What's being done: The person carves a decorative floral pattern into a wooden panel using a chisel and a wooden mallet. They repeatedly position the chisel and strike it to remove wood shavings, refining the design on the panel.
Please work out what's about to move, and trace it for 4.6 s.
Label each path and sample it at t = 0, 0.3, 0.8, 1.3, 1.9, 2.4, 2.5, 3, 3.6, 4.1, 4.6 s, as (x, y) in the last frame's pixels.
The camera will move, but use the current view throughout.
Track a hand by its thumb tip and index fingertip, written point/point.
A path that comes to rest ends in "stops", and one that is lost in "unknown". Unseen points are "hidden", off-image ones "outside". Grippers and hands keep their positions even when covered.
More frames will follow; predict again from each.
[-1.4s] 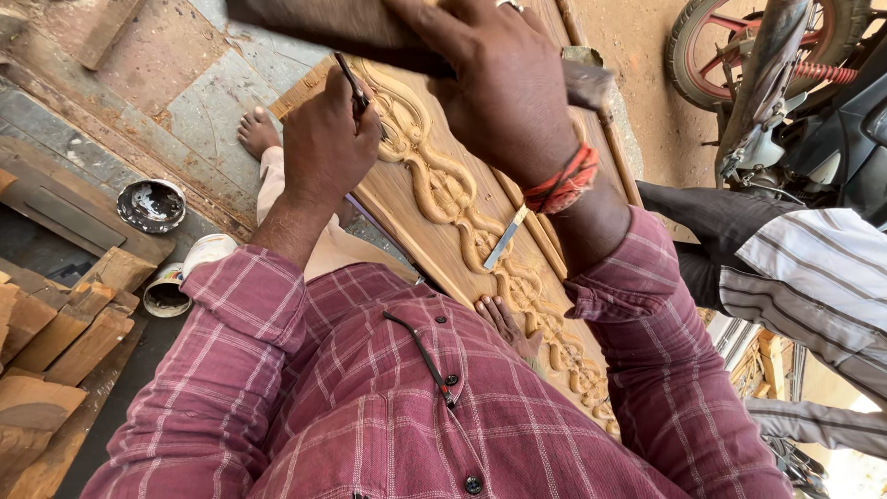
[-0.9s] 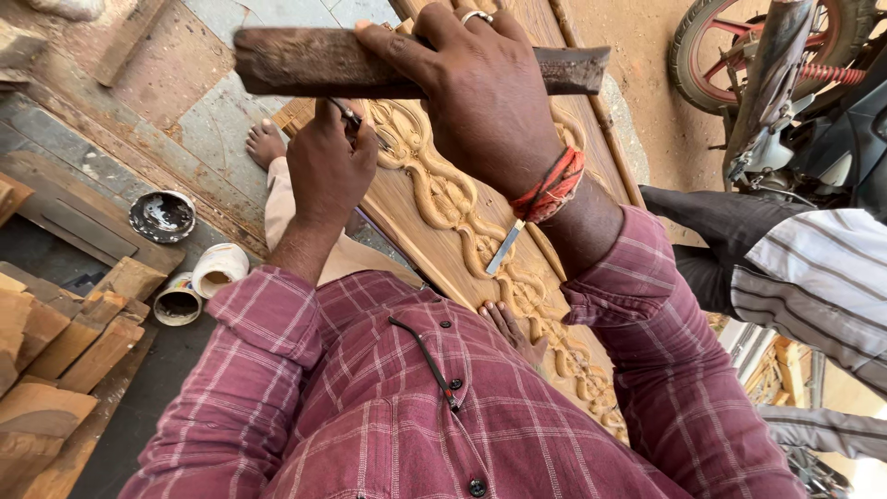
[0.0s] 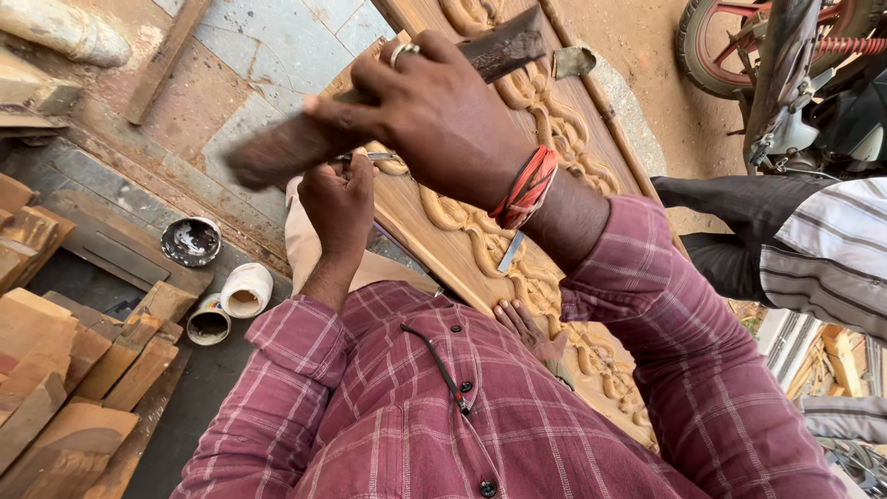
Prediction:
dark wooden mallet: (391, 100) (400, 100) (565, 137) (561, 167) (549, 112) (480, 61) (468, 48) (426, 36) (434, 23) (425, 23) (421, 23)
thin dark metal chisel: (360, 158) (354, 164) (328, 134) (364, 76) (375, 72) (373, 76) (377, 77) (373, 88) (364, 78) (358, 90) (357, 96)
left hand: (360, 157)/(367, 170) (360, 160)/(365, 182) (345, 130)/(344, 142) (377, 84)/(365, 64) (388, 81)/(363, 65) (385, 84)/(369, 71) (387, 86)/(367, 73) (383, 90)/(360, 77) (375, 86)/(354, 76) (369, 88)/(348, 77) (361, 94)/(349, 90)
right hand: (372, 114)/(305, 98) (374, 121)/(314, 101) (545, 194)/(583, 131) (542, 210)/(560, 168) (534, 168)/(561, 115) (484, 140)/(516, 65) (478, 135)/(509, 56) (445, 99)/(467, 7) (437, 67)/outside (408, 29)/outside (381, 30)/outside

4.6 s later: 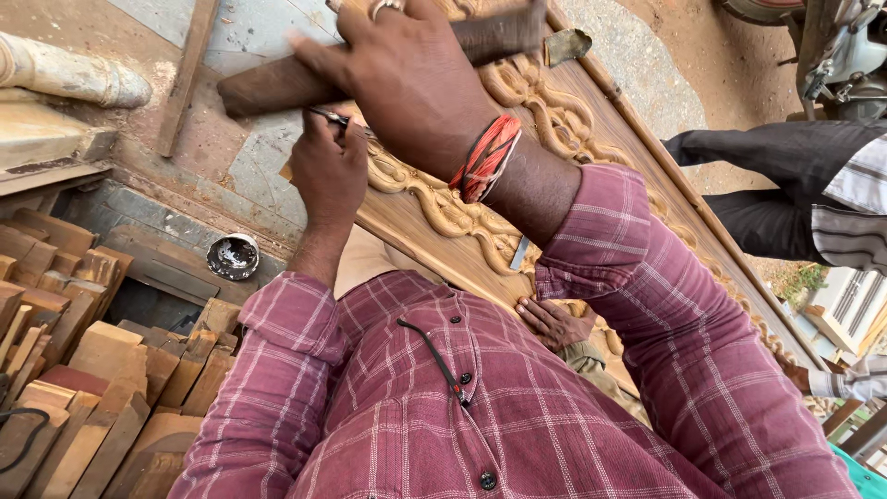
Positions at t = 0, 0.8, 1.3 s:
dark wooden mallet: (385, 62) (359, 55) (408, 74)
left hand: (350, 122)/(338, 119) (361, 124)/(338, 125) (369, 123)/(347, 112)
right hand: (348, 76)/(297, 27) (351, 78)/(305, 19) (377, 76)/(336, 34)

